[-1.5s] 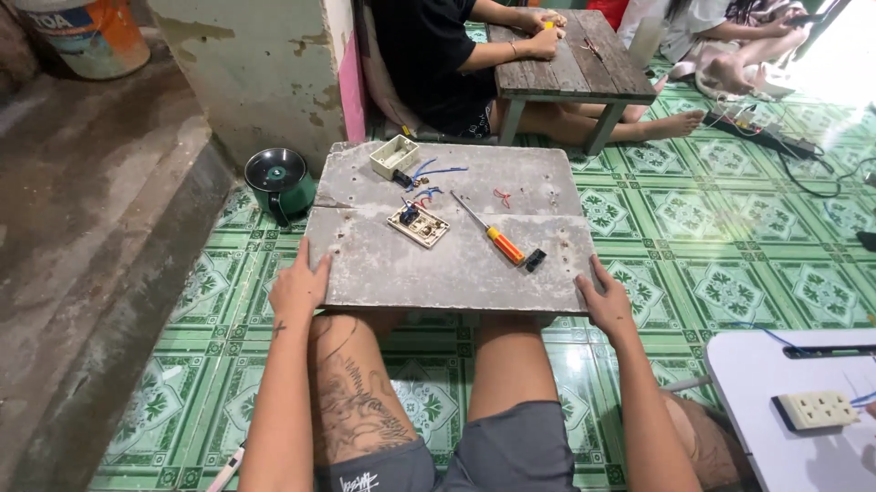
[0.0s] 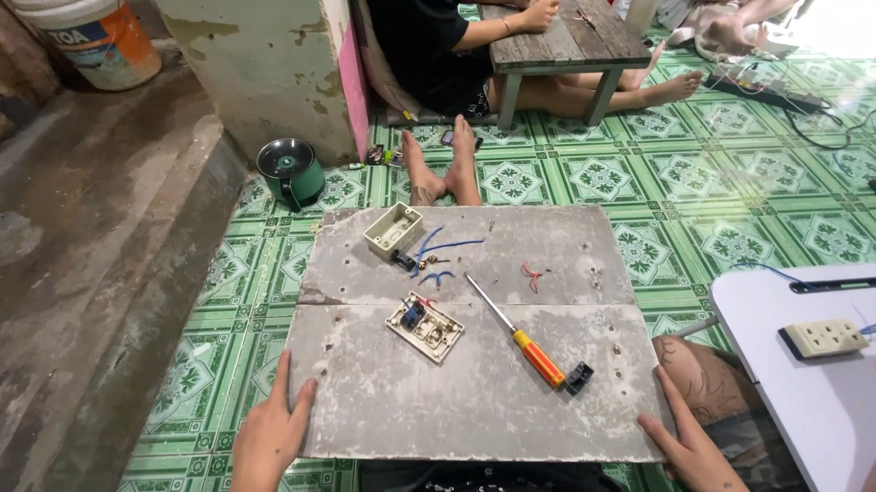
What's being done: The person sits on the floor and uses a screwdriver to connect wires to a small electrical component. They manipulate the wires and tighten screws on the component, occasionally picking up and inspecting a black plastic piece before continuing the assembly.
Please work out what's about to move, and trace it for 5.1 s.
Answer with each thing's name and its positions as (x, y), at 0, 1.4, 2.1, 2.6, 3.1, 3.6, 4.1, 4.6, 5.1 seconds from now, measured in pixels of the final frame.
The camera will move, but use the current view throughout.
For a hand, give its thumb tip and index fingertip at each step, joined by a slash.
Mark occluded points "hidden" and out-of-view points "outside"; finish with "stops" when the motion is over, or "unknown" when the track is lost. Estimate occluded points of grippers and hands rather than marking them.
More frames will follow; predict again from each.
gray low table: (468, 328) (497, 334) (504, 331) (475, 347) stops
cream socket faceplate with wires: (424, 327) (424, 327) (424, 327) (424, 327) (424, 327) (428, 344) (449, 340) (467, 363) (467, 363)
black plastic terminal cover: (579, 377) (579, 377) (579, 377) (579, 377) (579, 377) (579, 377) (579, 377) (602, 386) (520, 296)
small brass contact: (441, 332) (441, 332) (441, 332) (441, 332) (441, 332) (443, 354) (485, 312) (532, 274) (544, 271)
left hand: (312, 380)/(281, 350) (309, 396)/(275, 371) (311, 396)/(276, 371) (305, 395)/(271, 369) (400, 383)/(389, 317) (421, 373)/(426, 308) (427, 370)/(420, 300) (597, 412)/(596, 394) (518, 305)/(513, 287)

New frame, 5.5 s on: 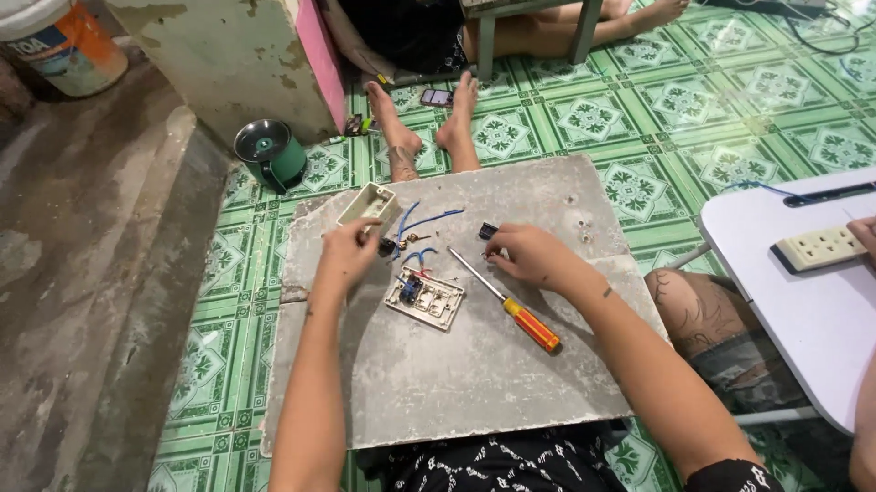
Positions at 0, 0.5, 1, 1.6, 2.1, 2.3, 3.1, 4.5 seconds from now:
black plastic terminal cover: (386, 247) (402, 225) (430, 241) (455, 245) stops
small brass contact: (487, 256) (478, 251) (473, 241) (478, 239) (476, 233) (475, 234) (477, 235) (466, 247)
left hand: (379, 243)/(385, 229) (408, 239)/(407, 227) (432, 253)/(435, 234) (449, 254)/(450, 238) stops
right hand: (491, 259)/(490, 254) (484, 255)/(475, 245) (475, 247)/(464, 230) (477, 247)/(478, 232) (475, 244)/(483, 236) (474, 245)/(480, 235) (482, 234)/(480, 229) (469, 249)/(467, 250)

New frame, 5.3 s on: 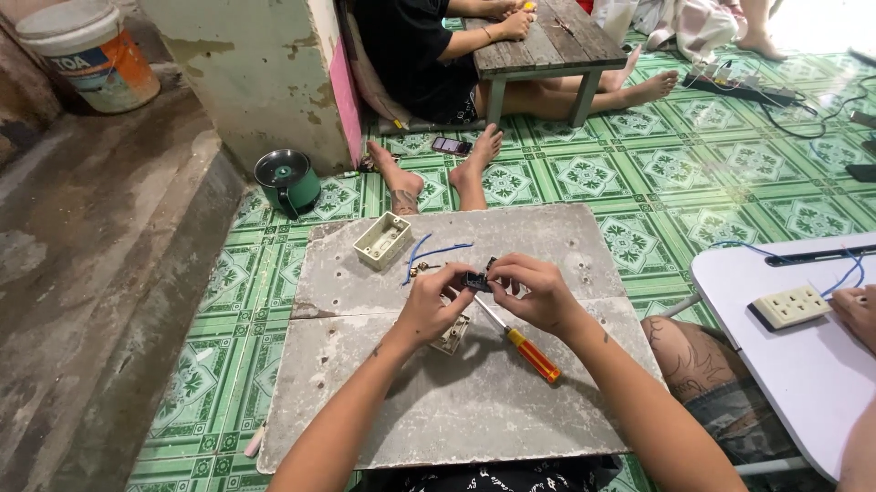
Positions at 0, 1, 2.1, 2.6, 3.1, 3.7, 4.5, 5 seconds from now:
black plastic terminal cover: (475, 280) (469, 278) (469, 276) (470, 277) (470, 276) (462, 278) (455, 265) (454, 260)
left hand: (476, 287)/(481, 272) (470, 286)/(476, 269) (468, 282)/(474, 267) (468, 284)/(475, 269) (467, 282)/(474, 267) (465, 288)/(460, 273) (452, 277)/(453, 257) (452, 274)/(453, 244)
right hand: (490, 282)/(489, 281) (490, 279)/(485, 279) (488, 281)/(484, 278) (489, 279)/(485, 276) (487, 280)/(482, 279) (495, 275)/(496, 271) (503, 306)/(496, 295) (487, 288)/(483, 286)

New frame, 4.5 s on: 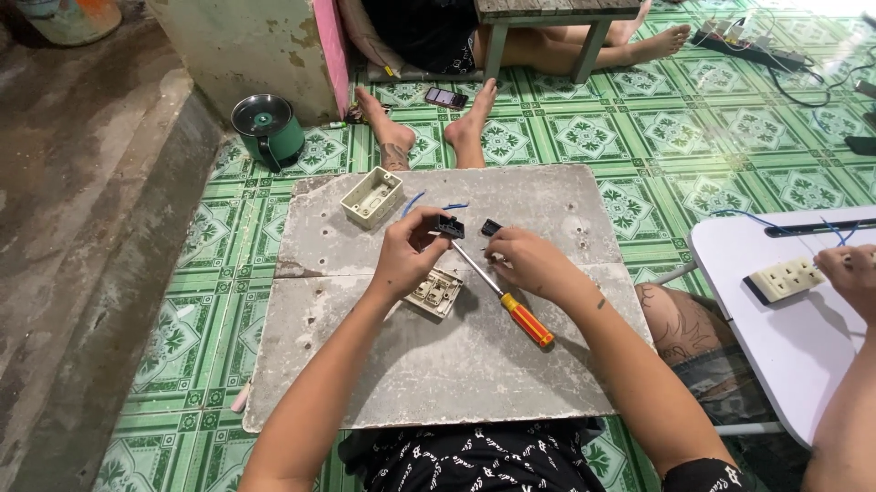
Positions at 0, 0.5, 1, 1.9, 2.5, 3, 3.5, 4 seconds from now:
black plastic terminal cover: (450, 227) (449, 221) (456, 229) (462, 242) (461, 241) (454, 243) stops
left hand: (446, 239)/(448, 218) (446, 236)/(449, 203) (450, 237)/(462, 205) (464, 246)/(479, 225) (466, 251)/(476, 228) (462, 248)/(473, 231) (455, 254)/(466, 233) (456, 256)/(475, 233)
right hand: (497, 271)/(490, 259) (483, 251)/(479, 250) (483, 251)/(480, 246) (485, 248)/(477, 253) (481, 249)/(474, 249) (477, 248)/(473, 236) (510, 266)/(503, 261) (508, 256)/(500, 251)

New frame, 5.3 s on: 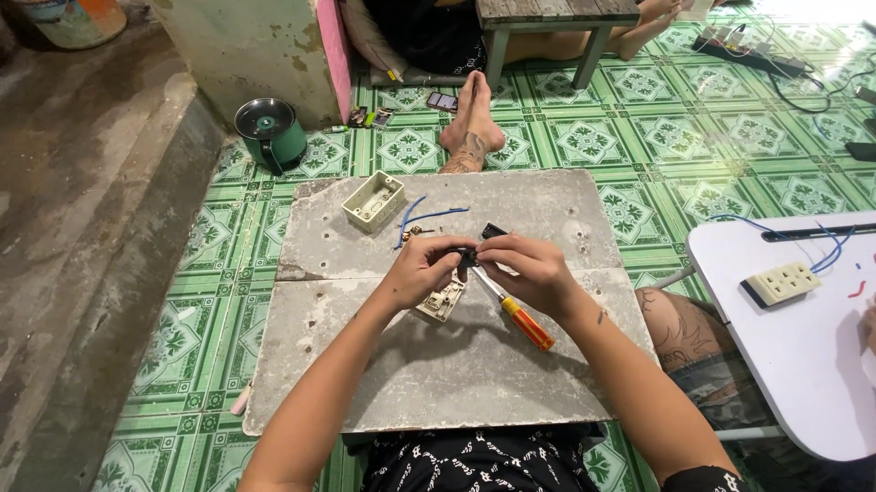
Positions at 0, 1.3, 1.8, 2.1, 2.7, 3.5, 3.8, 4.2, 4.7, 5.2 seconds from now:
cream socket faceplate with wires: (441, 298) (441, 298) (441, 298) (441, 298) (441, 298) (441, 298) (438, 285) (433, 286) (442, 233) (452, 237)
black plastic terminal cover: (465, 257) (468, 255) (469, 257) (469, 256) (468, 246) (478, 242) (472, 245) (473, 253) (490, 235) (476, 245)
left hand: (457, 254)/(479, 241) (458, 251)/(478, 242) (458, 253)/(480, 242) (458, 253)/(478, 241) (450, 237)/(463, 231) (428, 253)/(431, 222) (405, 316)/(408, 248) (417, 315)/(409, 258) (447, 264)/(421, 204) (451, 270)/(433, 205)
right hand: (482, 256)/(478, 259) (476, 258)/(473, 256) (475, 257)/(478, 257) (480, 255)/(476, 254) (478, 255)/(471, 234) (479, 260)/(488, 237) (469, 261)/(475, 238) (472, 263)/(469, 242) (482, 259)/(487, 217) (471, 267)/(477, 223)

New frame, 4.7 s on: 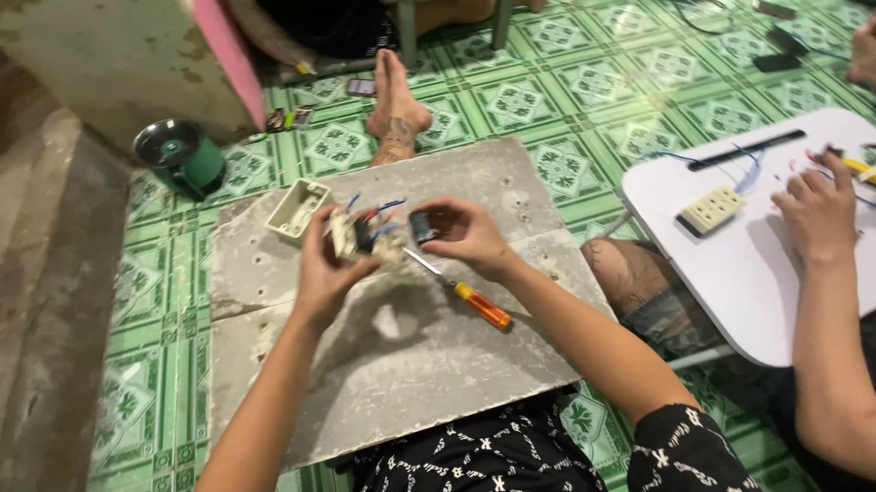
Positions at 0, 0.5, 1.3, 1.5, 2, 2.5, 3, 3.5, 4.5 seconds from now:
cream socket faceplate with wires: (364, 239) (375, 241) (381, 244) (380, 244) (383, 242) (376, 242) (384, 256) (385, 263) (383, 318)
black plastic terminal cover: (423, 225) (409, 239) (403, 245) (402, 245) (397, 240) (389, 242) (394, 255) (388, 262) (377, 313)
left hand: (383, 266)/(342, 208) (387, 273)/(356, 208) (389, 281)/(361, 211) (391, 279)/(363, 211) (393, 272)/(367, 214) (383, 268)/(349, 213) (391, 284)/(382, 226) (392, 283)/(384, 243) (368, 342)/(377, 307)
right hand: (419, 252)/(416, 208) (409, 263)/(406, 216) (399, 259)/(397, 233) (394, 261)/(396, 231) (399, 261)/(410, 228) (403, 261)/(413, 224) (411, 279)/(414, 241) (410, 286)/(411, 257) (420, 263)/(423, 257)

